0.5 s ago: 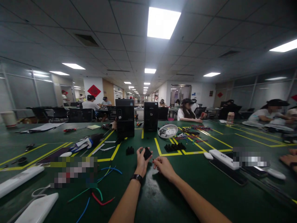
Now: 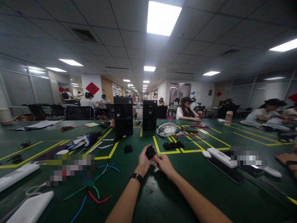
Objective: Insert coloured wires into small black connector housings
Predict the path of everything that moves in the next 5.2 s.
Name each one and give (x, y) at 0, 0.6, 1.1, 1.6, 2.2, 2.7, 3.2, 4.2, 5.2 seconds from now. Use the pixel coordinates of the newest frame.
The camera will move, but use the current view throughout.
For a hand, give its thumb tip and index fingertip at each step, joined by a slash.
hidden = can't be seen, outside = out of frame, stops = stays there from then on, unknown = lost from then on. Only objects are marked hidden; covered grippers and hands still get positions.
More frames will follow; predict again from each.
black connector housing: (150, 152) (149, 157) (151, 156) (154, 159) (148, 157) (146, 156) (147, 155) (149, 161) (136, 146)
left hand: (147, 146)/(150, 145) (150, 150)/(153, 149) (151, 151)/(154, 150) (155, 152)/(157, 149) (144, 151)/(143, 148) (142, 150)/(140, 149) (144, 149)/(142, 147) (146, 148)/(147, 152) (153, 152)/(156, 148)
right hand: (154, 155)/(154, 161) (152, 158)/(153, 165) (153, 157)/(155, 165) (154, 161)/(157, 168) (154, 161)/(154, 169) (152, 162)/(151, 170) (152, 162)/(151, 170) (153, 165)/(152, 159) (136, 145)/(137, 142)

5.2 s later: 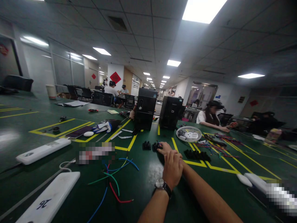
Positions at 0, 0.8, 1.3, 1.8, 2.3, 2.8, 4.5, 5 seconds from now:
bunch of coloured wires: (111, 177) (111, 177) (111, 177) (111, 177) (113, 175) (162, 174) (250, 206) (290, 217)
left hand: (180, 161)/(183, 158) (179, 162)/(183, 159) (212, 204)/(207, 200) (207, 200)/(204, 196) (205, 202)/(204, 203) unknown
right hand: (156, 145)/(157, 142) (154, 149)/(155, 146) (151, 140)/(154, 145) (117, 164)/(128, 163) (110, 178)/(113, 170) (168, 179)/(165, 175) (232, 189)/(224, 179) (253, 170)/(250, 171)

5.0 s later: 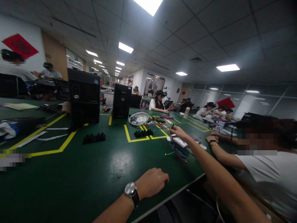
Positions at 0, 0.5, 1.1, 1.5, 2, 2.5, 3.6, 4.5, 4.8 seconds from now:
black connector housing: (137, 134) (137, 134) (137, 134) (137, 134) (138, 134) (130, 143) (108, 145) stops
bunch of coloured wires: (177, 147) (177, 143) (181, 142) (175, 151) (175, 154) (173, 152) stops
blue wire: hidden hidden hidden hidden hidden (157, 123) (137, 152) (135, 154) (135, 155)
red wire: hidden hidden (179, 134) (173, 160) (172, 161) (169, 158) stops
left hand: (163, 181)/(167, 183) (160, 174)/(164, 175) (148, 156)/(151, 156) (136, 138)/(135, 133) (140, 136)/(138, 134) (135, 145)/(128, 139) (110, 147)/(106, 139) (110, 150)/(106, 138) (111, 151)/(107, 139)
right hand: (169, 130)/(168, 132) (174, 120)/(174, 121) (185, 109)/(183, 109) (163, 137)/(161, 138) (165, 140)/(164, 141) (160, 124)/(157, 124) (120, 151)/(117, 150) (118, 153)/(115, 149) (118, 154)/(113, 146)

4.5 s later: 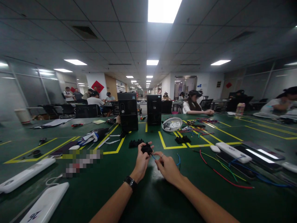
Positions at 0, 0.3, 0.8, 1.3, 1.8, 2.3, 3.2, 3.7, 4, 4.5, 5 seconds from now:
black connector housing: (147, 149) (147, 150) (146, 150) (149, 151) (149, 152) (148, 152) (149, 152) (149, 151) (150, 153) (148, 157) (147, 152)
left hand: (149, 156)/(145, 145) (150, 157)/(146, 145) (148, 155)/(143, 146) (150, 156)/(146, 147) (150, 157)/(146, 147) (150, 155)/(146, 146) (151, 156)/(146, 146) (153, 156)/(148, 146) (153, 158)/(149, 147) (147, 151)/(148, 149) (147, 145)/(149, 146)
right hand: (156, 160)/(153, 155) (156, 161)/(151, 153) (159, 157)/(154, 151) (159, 157)/(155, 152) (159, 156)/(155, 150) (159, 158)/(155, 153) (158, 160)/(154, 153) (159, 160)/(154, 152) (159, 162)/(154, 154) (158, 164)/(152, 157) (158, 162)/(156, 165)

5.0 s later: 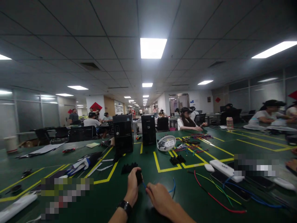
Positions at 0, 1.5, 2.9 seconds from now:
black connector housing: (139, 177) (129, 178) (140, 165)
blue wire: (166, 195) (159, 185) (162, 199)
left hand: (138, 169)/(141, 170) (133, 168)/(133, 166) (123, 170)/(125, 169)
right hand: (149, 188)/(148, 192) (144, 184)/(144, 193) (146, 168)/(144, 161)

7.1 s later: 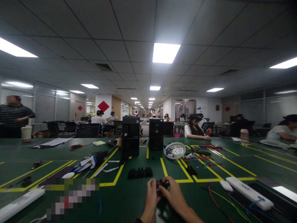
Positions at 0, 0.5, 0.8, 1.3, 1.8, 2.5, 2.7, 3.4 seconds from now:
black connector housing: (161, 185) (157, 193) (156, 195) (154, 193) (147, 186) (143, 182) (143, 183) (146, 184)
red wire: (218, 206) (215, 198) (214, 194) (210, 168) (166, 196) (170, 197) (168, 199) (168, 207)
left hand: (154, 179)/(155, 180) (155, 182)/(152, 180) (154, 183)/(153, 181) (151, 183)/(153, 182) (143, 177)/(145, 176) (137, 173)/(142, 172) (136, 173)/(141, 173) (140, 174)/(145, 174)
right hand: (163, 186)/(162, 183) (210, 191)/(211, 185) (218, 201)/(218, 203) (211, 170)/(213, 175) (158, 174)/(154, 174) (159, 190)/(152, 180) (159, 192)/(152, 181) (156, 198)/(150, 184)

